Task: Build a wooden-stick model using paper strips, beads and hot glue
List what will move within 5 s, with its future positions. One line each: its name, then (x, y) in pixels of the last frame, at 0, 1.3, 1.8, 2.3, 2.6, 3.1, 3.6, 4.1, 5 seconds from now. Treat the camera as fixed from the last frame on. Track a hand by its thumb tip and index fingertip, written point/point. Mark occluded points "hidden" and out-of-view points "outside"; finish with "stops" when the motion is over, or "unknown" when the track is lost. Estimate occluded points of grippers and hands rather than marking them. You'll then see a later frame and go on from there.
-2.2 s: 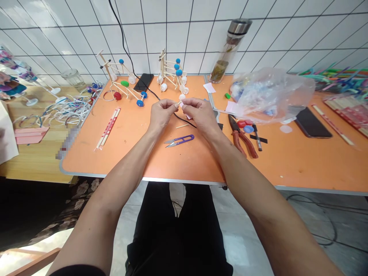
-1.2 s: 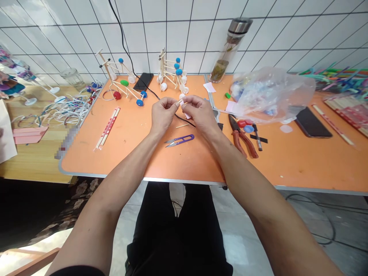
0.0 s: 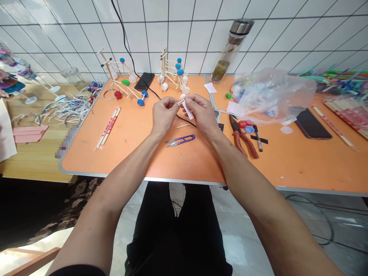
pale pink paper strip: (187, 110) (190, 110) (189, 110) (189, 110) (188, 110) (187, 110) (185, 105) stops
right hand: (180, 96)/(184, 104) (185, 91)/(185, 103) (184, 93)/(186, 103) (186, 90)/(186, 101) (187, 90)/(186, 103) (182, 94)/(186, 105) (176, 103)/(183, 103) stops

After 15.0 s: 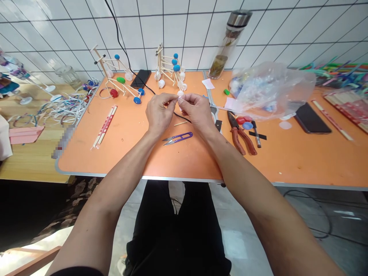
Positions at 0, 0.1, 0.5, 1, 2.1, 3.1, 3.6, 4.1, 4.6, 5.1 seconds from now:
pale pink paper strip: (179, 98) (179, 98) (183, 105) (183, 104) (180, 98) stops

